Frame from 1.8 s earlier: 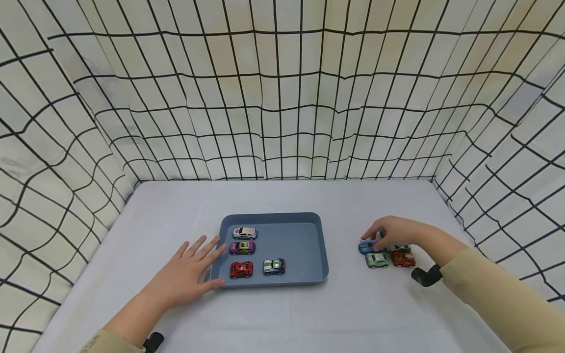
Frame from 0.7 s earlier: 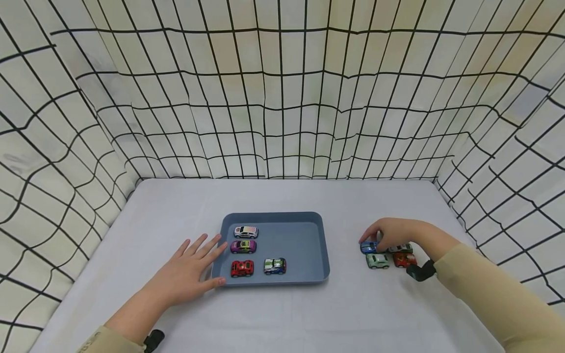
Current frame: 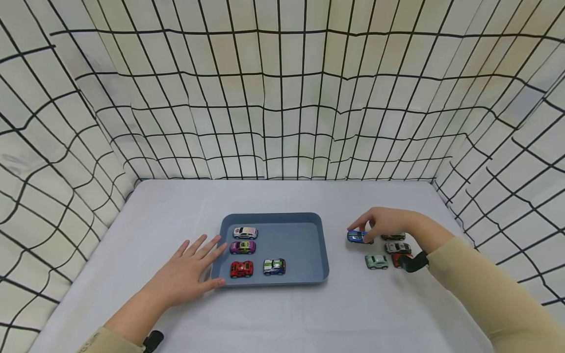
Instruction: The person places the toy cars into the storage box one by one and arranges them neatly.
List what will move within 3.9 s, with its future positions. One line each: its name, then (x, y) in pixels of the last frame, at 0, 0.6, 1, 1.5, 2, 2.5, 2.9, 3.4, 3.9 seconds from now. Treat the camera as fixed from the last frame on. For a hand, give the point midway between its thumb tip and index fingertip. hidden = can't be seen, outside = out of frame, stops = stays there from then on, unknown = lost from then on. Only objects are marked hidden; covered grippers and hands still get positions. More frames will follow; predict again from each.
blue toy car: (358, 237) (325, 230) (292, 235) (275, 237) (272, 247) stops
right hand: (345, 235) (309, 229) (278, 233) (260, 236) (258, 245) (256, 244) (256, 239) (274, 233) (318, 239)

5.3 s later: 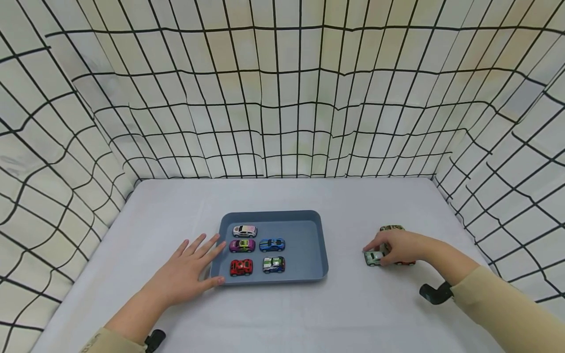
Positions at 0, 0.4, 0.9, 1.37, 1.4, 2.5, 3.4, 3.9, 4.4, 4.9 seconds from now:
pale green toy car: (374, 258) (373, 258) (369, 255) (360, 249) (358, 248) (293, 224) (276, 230) stops
right hand: (360, 257) (359, 258) (354, 254) (344, 247) (343, 247) (278, 225) (261, 230) (258, 230) (258, 225) (273, 220)

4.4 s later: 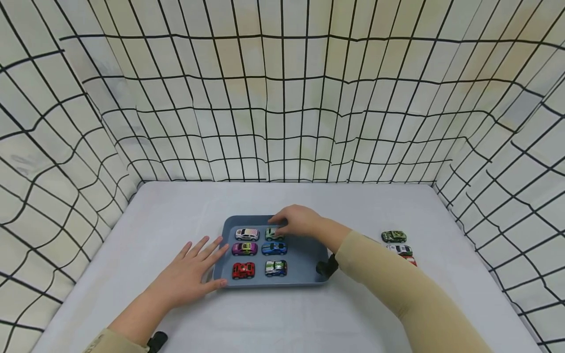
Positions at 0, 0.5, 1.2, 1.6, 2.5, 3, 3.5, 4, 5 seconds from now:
green camouflage toy car: (394, 236) (394, 236) (394, 236) (394, 236) (393, 236) (393, 235) (386, 228) (357, 222) (307, 223)
right hand: (261, 229) (276, 223) (340, 225) (371, 226) (379, 236) (378, 235) (371, 229) (343, 222) (293, 224)

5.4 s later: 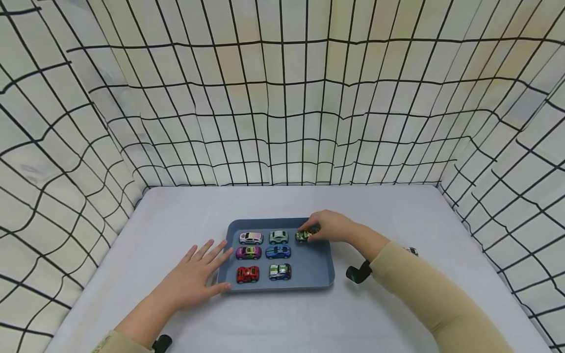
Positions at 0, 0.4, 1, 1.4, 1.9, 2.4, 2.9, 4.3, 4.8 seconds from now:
white and black toy police car: (411, 251) (411, 251) (411, 251) (411, 251) (411, 251) (411, 251) (411, 251) (401, 248) (398, 245)
right hand: (292, 236) (292, 239) (291, 237) (292, 232) (302, 225) (339, 225) (380, 238) (387, 250) (383, 247)

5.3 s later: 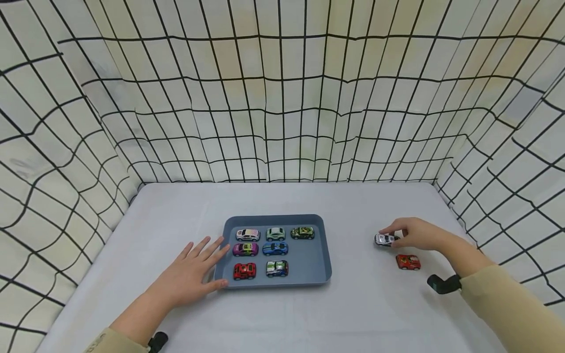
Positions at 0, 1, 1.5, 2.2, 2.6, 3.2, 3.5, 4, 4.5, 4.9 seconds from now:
white and black toy police car: (386, 240) (323, 233) (306, 238) (305, 248) stops
right hand: (372, 240) (310, 233) (294, 239) (292, 247) (292, 248) (291, 244) (299, 240) (329, 241) (363, 249) (385, 256)

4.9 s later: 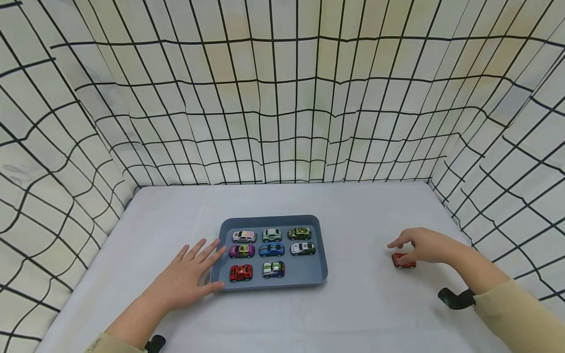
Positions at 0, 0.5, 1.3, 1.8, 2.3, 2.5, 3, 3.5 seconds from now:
orange-red toy car: (403, 261) (403, 260) (397, 258) (378, 252) (341, 242) (325, 241) (301, 250) hidden
right hand: (380, 256) (387, 261) (381, 258) (361, 252) (326, 243) (310, 243) (286, 250) unknown

